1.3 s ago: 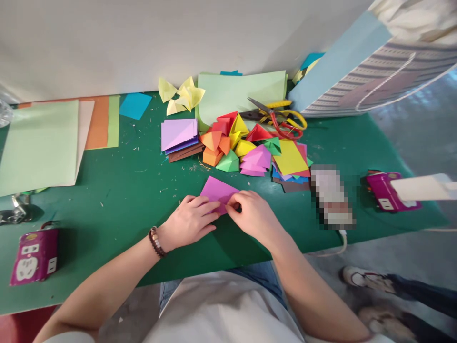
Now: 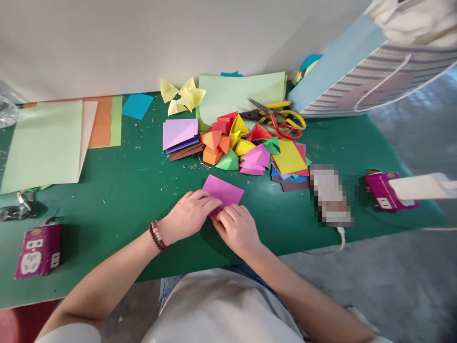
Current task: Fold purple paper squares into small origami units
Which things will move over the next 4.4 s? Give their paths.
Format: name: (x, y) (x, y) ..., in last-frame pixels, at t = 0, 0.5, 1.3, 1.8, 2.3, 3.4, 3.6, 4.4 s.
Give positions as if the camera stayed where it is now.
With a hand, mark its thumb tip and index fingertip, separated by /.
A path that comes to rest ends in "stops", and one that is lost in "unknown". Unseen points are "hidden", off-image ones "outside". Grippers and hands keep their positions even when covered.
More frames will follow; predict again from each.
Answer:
left hand: (209, 210)/(221, 205) (216, 216)/(223, 210) (217, 221)/(223, 213) (216, 221)/(221, 215) (216, 221)/(220, 216) (216, 222)/(221, 215) (216, 222)/(222, 215) (216, 227)/(222, 206)
right hand: (215, 215)/(219, 224) (240, 222)/(236, 221) (240, 210)/(234, 210) (237, 200)/(234, 199) (235, 199)/(235, 197) (239, 196)/(238, 196) (234, 198)/(235, 205) (231, 206)/(231, 210)

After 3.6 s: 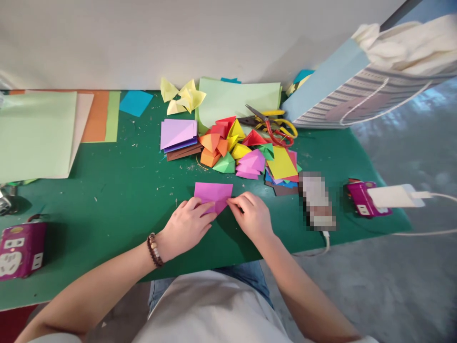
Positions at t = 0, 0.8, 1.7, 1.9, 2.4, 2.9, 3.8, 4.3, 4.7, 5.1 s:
left hand: (212, 223)/(218, 216) (211, 229)/(219, 207) (207, 225)/(214, 215) (206, 228)/(212, 221) (205, 229)/(213, 220) (205, 232)/(212, 222) (209, 234)/(218, 219) (211, 237)/(218, 219) (216, 235)/(220, 215) (214, 236)/(219, 216)
right hand: (230, 200)/(230, 206) (227, 207)/(227, 212) (236, 218)/(227, 219) (233, 219)/(227, 219) (220, 207)/(224, 208) (218, 204)/(222, 208) (219, 204)/(221, 206) (219, 201)/(220, 204) (217, 197)/(216, 198) (218, 195)/(217, 197)

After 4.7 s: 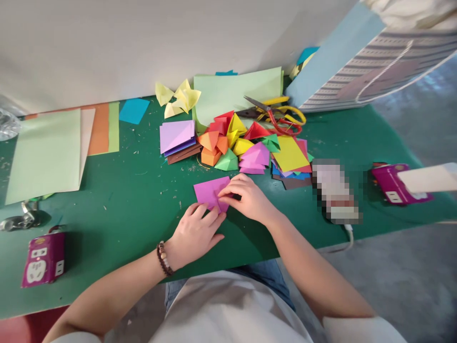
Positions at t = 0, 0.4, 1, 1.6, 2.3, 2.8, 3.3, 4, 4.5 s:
left hand: (223, 236)/(225, 215) (221, 237)/(224, 217) (221, 235)/(223, 216) (221, 233)/(224, 214) (219, 232)/(224, 211) (220, 235)/(225, 219) (220, 233)/(225, 218) (219, 232)/(224, 205) (219, 232)/(224, 208)
right hand: (220, 197)/(220, 198) (222, 196)/(221, 197) (222, 196)/(221, 197) (236, 204)/(232, 203) (230, 216)/(227, 217) (233, 211)/(234, 215) (240, 193)/(243, 197) (228, 206)/(229, 211) (232, 212)/(230, 212)

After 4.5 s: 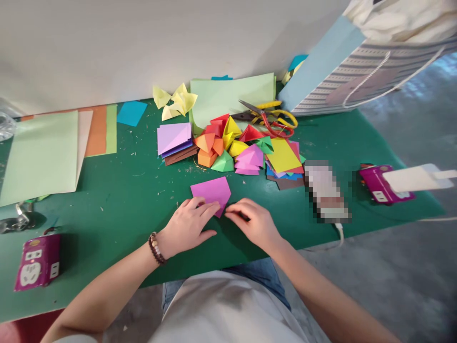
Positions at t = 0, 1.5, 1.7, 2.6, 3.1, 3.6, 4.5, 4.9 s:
purple origami paper square: (212, 195) (212, 195) (211, 195) (222, 205) (220, 203) stops
left hand: (215, 232)/(220, 208) (215, 233)/(222, 216) (215, 233)/(221, 217) (206, 224)/(215, 218) (210, 232)/(214, 222) (213, 235)/(217, 219) (217, 238)/(219, 219) (221, 238)/(223, 217)
right hand: (228, 213)/(226, 213) (226, 205)/(231, 210) (230, 194)/(235, 199) (235, 222)/(226, 222) (225, 209)/(229, 213) (226, 208)/(230, 212) (226, 205)/(229, 210) (225, 205)/(227, 205)

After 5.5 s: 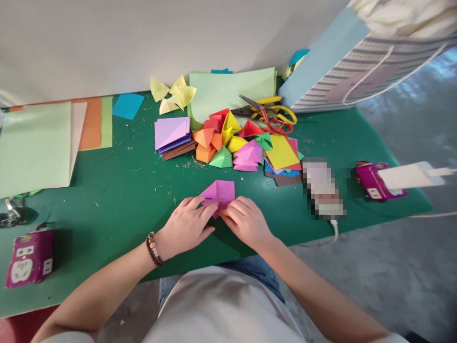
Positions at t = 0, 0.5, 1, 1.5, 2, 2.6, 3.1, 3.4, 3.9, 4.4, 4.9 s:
purple origami paper square: (218, 196) (217, 196) (218, 197) (219, 196) (218, 196) (219, 196) (220, 197) (216, 202) (216, 210) (211, 207) (212, 207)
left hand: (213, 227)/(218, 208) (214, 237)/(221, 218) (214, 236)/(219, 219) (214, 235)/(219, 219) (214, 235)/(219, 219) (213, 236)/(220, 212) (212, 232)/(218, 216) (207, 224)/(209, 216) (212, 234)/(212, 221) (207, 244)/(208, 224) (208, 247)/(209, 228)
right hand: (221, 213)/(222, 218) (234, 217)/(231, 215) (226, 214)/(228, 217) (237, 202)/(239, 205) (238, 200)/(240, 202) (226, 209)/(227, 215) (244, 198)/(235, 189) (238, 206)/(228, 207) (231, 222)/(225, 221) (220, 212)/(222, 213) (220, 213)/(222, 214)

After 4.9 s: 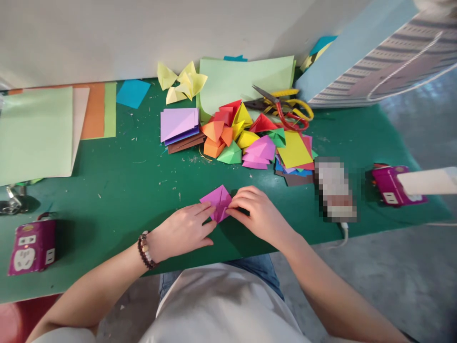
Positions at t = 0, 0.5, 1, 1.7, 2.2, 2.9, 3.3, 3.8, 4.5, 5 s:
left hand: (213, 244)/(214, 224) (209, 244)/(212, 226) (213, 243)/(218, 223) (212, 243)/(218, 223) (212, 243)/(221, 223) (210, 242)/(221, 221) (212, 242)/(223, 222) (213, 236)/(223, 211) (214, 237)/(223, 215) (226, 246)/(231, 222)
right hand: (226, 210)/(229, 211) (224, 207)/(229, 212) (225, 207)/(229, 211) (225, 207)/(229, 211) (224, 207)/(226, 204) (231, 213)/(225, 209) (232, 212)/(225, 210) (228, 216)/(225, 212) (220, 224)/(228, 204) (242, 221)/(236, 217)

